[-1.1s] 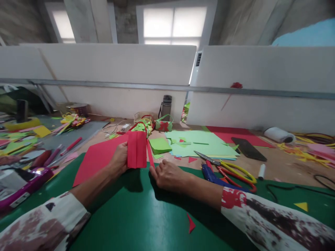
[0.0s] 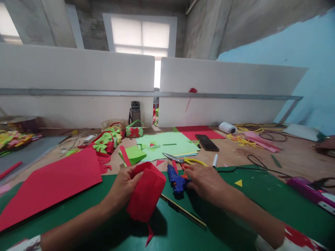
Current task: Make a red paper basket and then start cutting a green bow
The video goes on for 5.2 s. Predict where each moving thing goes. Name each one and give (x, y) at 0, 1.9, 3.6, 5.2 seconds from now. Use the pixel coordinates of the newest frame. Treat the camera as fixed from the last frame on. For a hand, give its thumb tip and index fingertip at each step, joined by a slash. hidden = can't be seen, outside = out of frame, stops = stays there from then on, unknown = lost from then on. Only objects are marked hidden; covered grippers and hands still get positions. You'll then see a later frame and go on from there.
red paper basket: (146, 192) (154, 197) (155, 195) (146, 233)
long red paper strip: (126, 158) (128, 163) (127, 163) (177, 173)
blue hot glue gun: (176, 179) hidden (182, 170) (168, 171)
left hand: (153, 174)/(154, 173) (149, 171)/(153, 186) (147, 170)/(150, 185) (157, 197)/(156, 228)

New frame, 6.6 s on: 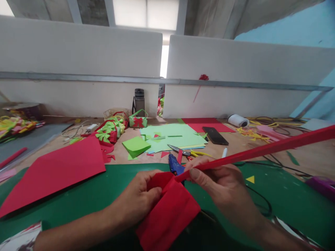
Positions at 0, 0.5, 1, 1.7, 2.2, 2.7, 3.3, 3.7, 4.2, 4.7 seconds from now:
red paper basket: (167, 211) (170, 213) (173, 217) (171, 218) (174, 222) (176, 222) (174, 220) (173, 216) (173, 215) (169, 214)
long red paper strip: (251, 153) (245, 148) (263, 152) (259, 166) (243, 152) (244, 151) (233, 153) (252, 178) (192, 152) (184, 148)
left hand: (172, 193)/(175, 188) (174, 197)/(177, 190) (178, 190)/(179, 196) (172, 189)/(173, 200) (170, 191)/(175, 203) (173, 192)/(180, 198) (170, 193)/(177, 202) (169, 191)/(179, 197) (171, 192)/(181, 194) (167, 187)/(176, 193)
right hand: (189, 167)/(185, 172) (182, 169)/(181, 177) (182, 174)/(181, 181) (185, 177)/(182, 181) (177, 187)/(176, 191) (180, 188)/(181, 191) (174, 190)/(179, 191) (180, 194)/(184, 196) (182, 190)/(178, 192) (173, 195)/(185, 190)

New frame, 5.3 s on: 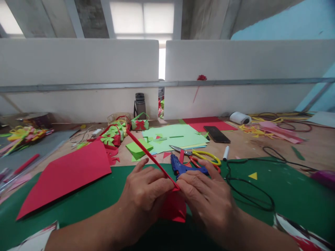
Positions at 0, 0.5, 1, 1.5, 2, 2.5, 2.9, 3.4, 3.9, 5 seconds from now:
red paper basket: (171, 206) (173, 205) (172, 209) (172, 207) (170, 207) (174, 168) (178, 164) (168, 172) (160, 169) (158, 185)
long red paper strip: (150, 157) (129, 159) (126, 166) (127, 164) (127, 160) (144, 136) (148, 128) (140, 136) (138, 136) (149, 143)
blue hot glue gun: (183, 168) (183, 168) (183, 168) (183, 168) (183, 168) (183, 168) (183, 168) (183, 168) (183, 168) (199, 163)
left hand: (168, 184)/(176, 189) (164, 180)/(175, 181) (168, 184)/(174, 193) (166, 181)/(170, 192) (167, 183)/(173, 192) (127, 140)/(129, 143) (155, 152)/(160, 144) (158, 155)/(164, 148) (150, 153)/(150, 147) (156, 164)/(164, 159)
right hand: (189, 190)/(175, 186) (187, 193)/(176, 191) (186, 196)/(174, 196) (185, 192)/(173, 194) (183, 195)/(172, 192) (193, 158)/(195, 170) (196, 158)/(197, 169) (186, 166)/(187, 179) (183, 168)/(179, 175) (193, 182)/(189, 177)

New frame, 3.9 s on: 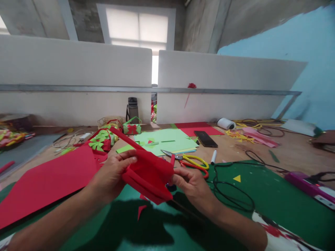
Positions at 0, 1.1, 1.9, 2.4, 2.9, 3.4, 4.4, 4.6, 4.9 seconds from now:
red paper basket: (149, 174) (146, 190) (146, 192) (149, 194) (150, 196) (151, 196) (151, 196) (151, 193) (149, 190)
long red paper strip: (127, 140) (138, 147) (166, 160) (165, 161) (167, 163) (167, 163) (168, 164) (168, 161) (168, 165)
blue hot glue gun: (171, 183) (187, 167) (175, 186) (171, 183) (172, 189) (167, 187) (165, 188) (170, 188) (182, 161)
left hand: (139, 158)/(139, 151) (145, 169)/(153, 164) (144, 171)/(154, 164) (147, 172)/(158, 167) (144, 166)/(150, 159) (147, 167)/(145, 156) (147, 167)/(146, 156) (145, 166)/(144, 155) (145, 165)/(142, 154)
right hand: (171, 172)/(167, 180) (179, 186)/(176, 181) (173, 203)/(169, 187) (173, 200)/(165, 183) (178, 203)/(165, 186) (182, 201)/(167, 184) (182, 202)/(167, 183) (186, 199)/(171, 179) (198, 167)/(189, 149)

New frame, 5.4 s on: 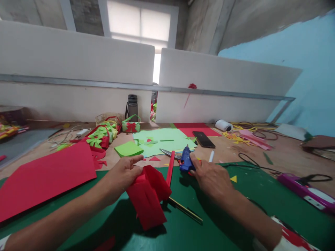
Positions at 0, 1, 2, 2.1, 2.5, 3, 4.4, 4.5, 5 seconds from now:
red paper basket: (148, 197) (155, 212) (160, 219) (160, 219) (162, 223) (161, 221) (158, 214) stops
long red paper strip: (171, 169) (169, 167) (159, 169) (161, 174) (168, 179) (167, 177) (163, 173) stops
blue hot glue gun: (186, 160) (197, 172) stops
left hand: (149, 168)/(146, 156) (157, 181)/(159, 161) (163, 189)/(167, 181) (165, 189)/(166, 179) (174, 192)/(166, 185) (173, 180)/(165, 185) (164, 177)/(156, 176) stops
right hand: (196, 168)/(190, 155) (167, 180)/(170, 156) (164, 169)/(150, 165) (164, 174)/(149, 168) (165, 174)/(156, 168) (176, 165)/(166, 151) (168, 190)/(168, 201) (168, 190)/(170, 203) (169, 190)/(171, 203)

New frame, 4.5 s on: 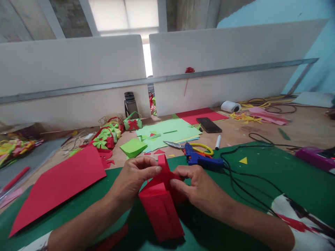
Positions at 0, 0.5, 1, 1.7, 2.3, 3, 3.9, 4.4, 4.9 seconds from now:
red paper basket: (162, 204) (163, 204) (162, 207) (165, 210) (166, 211) (165, 209) (165, 212) (165, 198) (159, 193)
long red paper strip: (163, 164) (162, 164) (162, 164) (162, 165) (161, 165) (160, 165) (160, 168) (158, 160) (156, 158)
left hand: (164, 168)/(157, 168) (164, 167)/(157, 168) (164, 168)/(158, 169) (163, 170)/(157, 170) (166, 172)/(161, 177) (165, 171)/(159, 177) (166, 182)/(167, 181) (163, 175)/(158, 174) (154, 166)/(151, 162)
right hand: (171, 180)/(174, 192) (171, 180)/(175, 192) (164, 175)/(168, 183) (166, 173)/(172, 184) (165, 174)/(173, 186) (166, 174)/(167, 183) (166, 177)/(167, 188) (167, 169)/(165, 179) (164, 166)/(163, 177)

